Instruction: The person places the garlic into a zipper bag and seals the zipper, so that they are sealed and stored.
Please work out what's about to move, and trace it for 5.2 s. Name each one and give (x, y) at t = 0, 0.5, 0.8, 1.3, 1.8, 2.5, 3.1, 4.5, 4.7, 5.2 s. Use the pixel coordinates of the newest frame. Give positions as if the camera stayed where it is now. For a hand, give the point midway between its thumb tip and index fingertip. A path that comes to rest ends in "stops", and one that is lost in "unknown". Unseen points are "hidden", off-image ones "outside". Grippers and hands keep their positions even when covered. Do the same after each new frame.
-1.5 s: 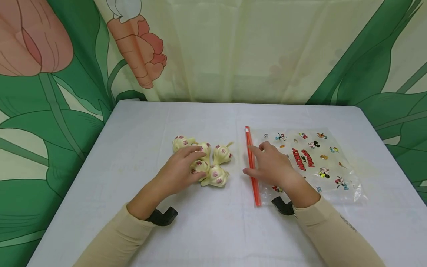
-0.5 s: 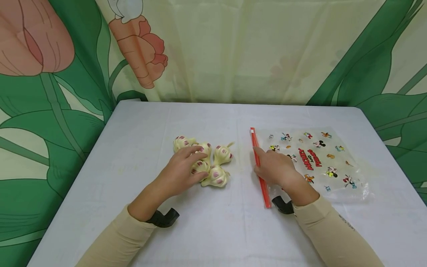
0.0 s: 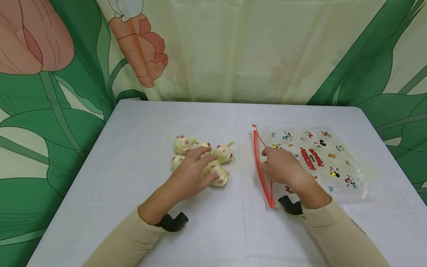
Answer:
clear cartoon-printed bag with red zipper: (310, 164) (305, 163) (298, 163) (289, 163) (287, 163) (277, 154) (279, 151) (276, 156) stops
left hand: (219, 168) (241, 169) (251, 166) (249, 162) (247, 161) (243, 157) (243, 155) (226, 172) (227, 175) (227, 179)
right hand: (266, 159) (268, 160) (265, 162) (264, 162) (265, 159) (284, 141) (292, 140) (278, 144) stops

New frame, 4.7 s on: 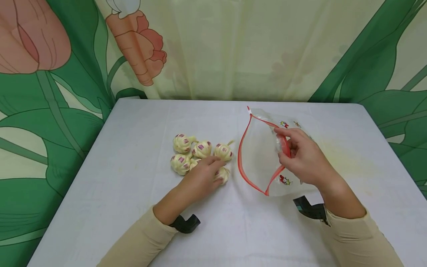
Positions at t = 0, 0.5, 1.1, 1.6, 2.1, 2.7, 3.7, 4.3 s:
white garlic bulb with purple marks: (221, 176) (224, 177) (227, 160) (237, 153) (248, 151) hidden hidden hidden
left hand: (227, 174) (228, 179) (227, 162) (236, 153) (247, 151) (247, 152) (228, 155) (209, 163)

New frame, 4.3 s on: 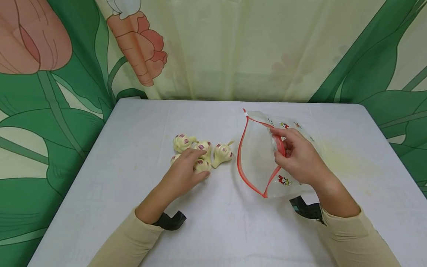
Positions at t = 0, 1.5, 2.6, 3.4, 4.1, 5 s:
white garlic bulb with purple marks: (202, 167) (205, 183) (214, 167) (247, 155) hidden hidden
left hand: (209, 164) (209, 180) (218, 169) (251, 156) (253, 155) (237, 157)

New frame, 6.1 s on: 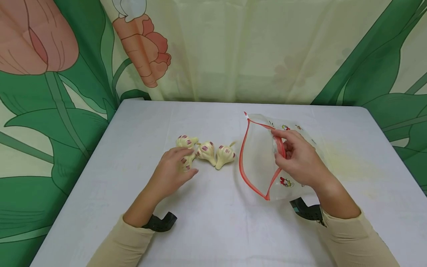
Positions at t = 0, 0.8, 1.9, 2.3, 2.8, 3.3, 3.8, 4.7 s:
white garlic bulb with purple marks: (185, 163) (186, 170) (192, 172) (198, 169) (210, 166) (230, 160) (245, 160) (250, 163)
left hand: (197, 163) (191, 170) (194, 171) (200, 168) (210, 168) (231, 162) (247, 161) (252, 163)

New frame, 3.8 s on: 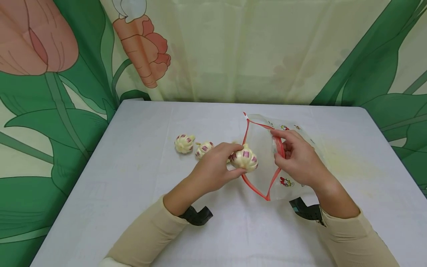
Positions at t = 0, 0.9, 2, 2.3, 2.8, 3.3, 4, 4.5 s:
white garlic bulb with purple marks: (226, 155) (226, 155) (226, 155) (226, 155) (226, 155) (230, 158) (231, 162) (229, 169)
left hand: (247, 161) (251, 162) (232, 160) (232, 159) (234, 157) (235, 159) (234, 163) (231, 170)

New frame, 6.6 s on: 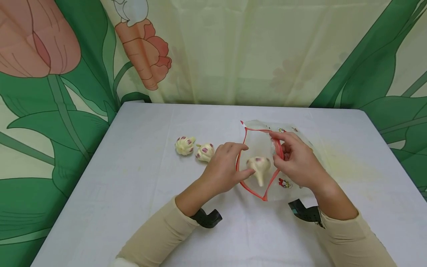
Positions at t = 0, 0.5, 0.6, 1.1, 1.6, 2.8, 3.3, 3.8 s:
white garlic bulb with purple marks: (260, 165) (270, 171) stops
white garlic bulb with purple marks: (205, 153) (205, 153) (205, 153) (205, 153) (205, 153) (214, 162) (216, 164) (217, 164)
left hand: (253, 160) (248, 161) (245, 161) (228, 156) (212, 150) (216, 162) stops

